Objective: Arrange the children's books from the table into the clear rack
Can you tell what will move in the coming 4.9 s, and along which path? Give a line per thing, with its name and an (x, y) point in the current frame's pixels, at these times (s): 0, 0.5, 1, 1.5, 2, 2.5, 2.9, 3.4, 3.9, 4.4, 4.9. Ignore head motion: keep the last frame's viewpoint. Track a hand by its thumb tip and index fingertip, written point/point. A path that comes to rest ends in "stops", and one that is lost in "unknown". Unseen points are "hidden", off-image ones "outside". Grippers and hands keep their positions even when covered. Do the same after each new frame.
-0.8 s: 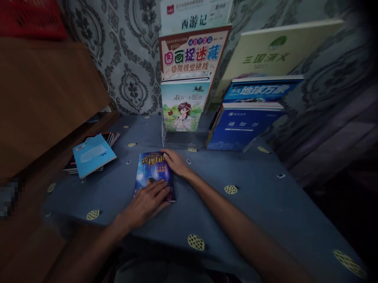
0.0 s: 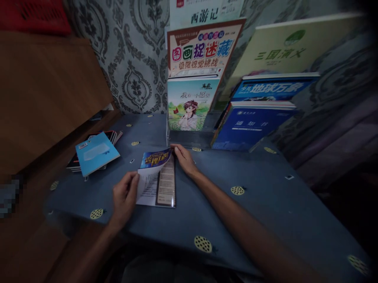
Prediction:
dark blue book with gold title: (157, 178) (155, 177) (153, 181) (150, 181) (150, 173) (165, 177) (165, 170) (171, 157) (167, 159) (155, 153) (172, 141)
left hand: (139, 176)/(143, 179) (131, 183)/(139, 184) (150, 166)/(145, 154) (143, 162)/(143, 159) (143, 159)/(146, 150) (153, 175)/(157, 173) (154, 176)/(159, 173) (163, 159)/(167, 150) (156, 159)/(162, 155) (145, 159)/(148, 156) (161, 147)/(164, 144)
right hand: (174, 147)/(168, 146) (178, 146)/(171, 147) (160, 181)/(159, 167) (160, 180)/(159, 164) (163, 167)/(161, 163) (179, 180)/(173, 169) (180, 184)/(175, 170) (187, 170)/(189, 172) (183, 171)/(185, 175) (173, 165)/(172, 165) (188, 151)/(183, 150)

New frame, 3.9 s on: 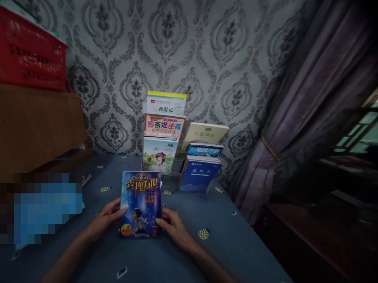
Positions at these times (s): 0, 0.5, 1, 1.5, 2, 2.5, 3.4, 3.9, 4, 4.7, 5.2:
dark blue book with gold title: (141, 206) (129, 201) (146, 188) (163, 159) (159, 162) (159, 164) (160, 170) (159, 173) stops
light blue book with girl in straw hat on cover: (46, 214) (46, 214) (46, 214) (46, 214) (46, 214) (46, 214) (46, 214) (46, 214) (46, 214) (73, 214) (108, 240)
left hand: (129, 207)/(135, 201) (118, 208)/(120, 204) (136, 194)/(138, 190) (150, 163)/(151, 160) (148, 166)/(150, 163) (147, 168)/(147, 168) (145, 171)/(145, 169) (114, 186)/(114, 175) (94, 200)/(92, 182) (74, 234)/(87, 211) (100, 266)/(117, 244)
right hand: (155, 218)/(156, 222) (146, 212)/(145, 213) (159, 197)/(155, 195) (170, 165)/(168, 160) (168, 169)/(166, 165) (169, 173)/(167, 170) (170, 174)/(172, 166) (164, 175)/(173, 166) (164, 177)/(172, 167) (137, 220)/(133, 207) (128, 231)/(122, 223)

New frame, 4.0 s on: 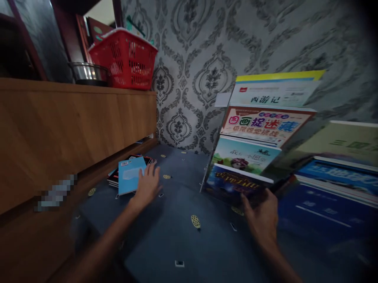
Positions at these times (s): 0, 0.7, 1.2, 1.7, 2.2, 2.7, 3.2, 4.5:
light blue book with girl in straw hat on cover: (132, 175) (147, 190) (174, 230) (185, 213) (189, 233) stops
left hand: (160, 184)/(160, 169) (145, 204)/(154, 191) (166, 250)/(181, 241) (189, 172)/(177, 177) (213, 258)/(219, 231) (175, 201)/(176, 192) (173, 199)/(176, 192) (182, 223)/(181, 214)
right hand: (242, 192)/(256, 184) (199, 226)/(195, 210) (188, 231)/(182, 220) (204, 233)/(194, 232) (205, 240)/(199, 234) (206, 240)/(203, 237) (184, 215)/(188, 201) (196, 240)/(198, 219)

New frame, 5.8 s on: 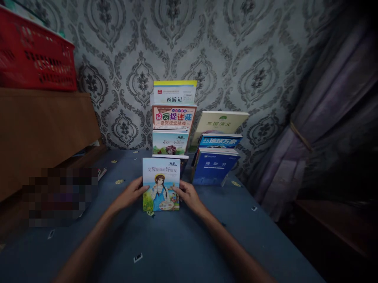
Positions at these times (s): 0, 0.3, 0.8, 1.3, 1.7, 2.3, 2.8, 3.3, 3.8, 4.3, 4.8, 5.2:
light blue book with girl in straw hat on cover: (161, 185) (167, 174) (171, 153) (169, 156) (169, 167) (169, 167) (170, 166) (169, 166) (170, 168) stops
left hand: (151, 186)/(154, 181) (158, 175)/(158, 171) (159, 155)/(160, 154) (157, 158)/(157, 158) (156, 165)/(156, 164) (156, 166)/(155, 162) (156, 165)/(155, 159) (155, 166)/(154, 162) (156, 165)/(153, 159) (164, 155)/(153, 138) (166, 149)/(157, 132) (166, 151)/(157, 133)
right hand: (172, 188)/(168, 186) (178, 175)/(175, 176) (182, 158)/(178, 155) (181, 160)/(178, 159) (182, 169)/(181, 171) (181, 169)/(180, 168) (181, 169)/(179, 167) (181, 170)/(180, 171) (181, 166)/(181, 164) (176, 161)/(183, 147) stops

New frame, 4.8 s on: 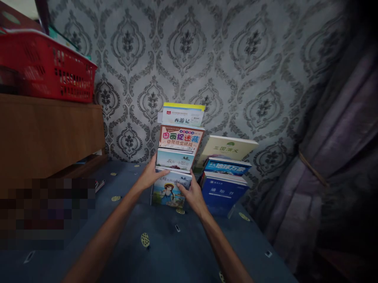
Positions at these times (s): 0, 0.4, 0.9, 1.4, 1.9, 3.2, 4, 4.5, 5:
black and red book with landmark photos: (53, 210) (53, 210) (53, 210) (53, 210) (59, 203) (110, 252) (113, 259) (116, 268) (119, 269)
left hand: (170, 169)/(162, 149) (170, 171)/(162, 151) (163, 150)/(156, 140) (160, 157)/(151, 143) (84, 206)/(72, 196) outside/(123, 263) outside/(141, 249) (109, 257)/(113, 238) (101, 258)/(107, 248)
right hand: (177, 181)/(187, 165) (177, 181)/(186, 167) (195, 161)/(195, 154) (194, 161)/(194, 155) (162, 223)/(166, 200) (127, 265)/(122, 240) (140, 242)/(136, 224) (134, 260)/(139, 233) outside

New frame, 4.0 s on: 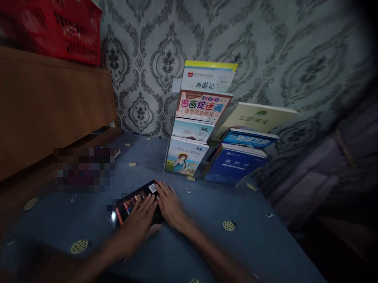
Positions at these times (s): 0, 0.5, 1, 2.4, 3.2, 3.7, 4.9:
black and red book with landmark photos: (137, 207) (141, 213) (144, 215) (158, 222) (153, 217) (174, 191) (184, 174)
left hand: (158, 225)/(159, 202) (133, 205)/(134, 193) (128, 205)/(131, 200) (144, 193)/(146, 187) (139, 244)/(156, 225) (154, 189)/(155, 190) (170, 163)/(170, 163)
right hand: (158, 198)/(153, 185) (154, 209)/(157, 192) (120, 257)/(113, 238) (152, 264)/(146, 229) (174, 237)/(172, 209) (185, 206)/(180, 197) (193, 176)/(186, 169)

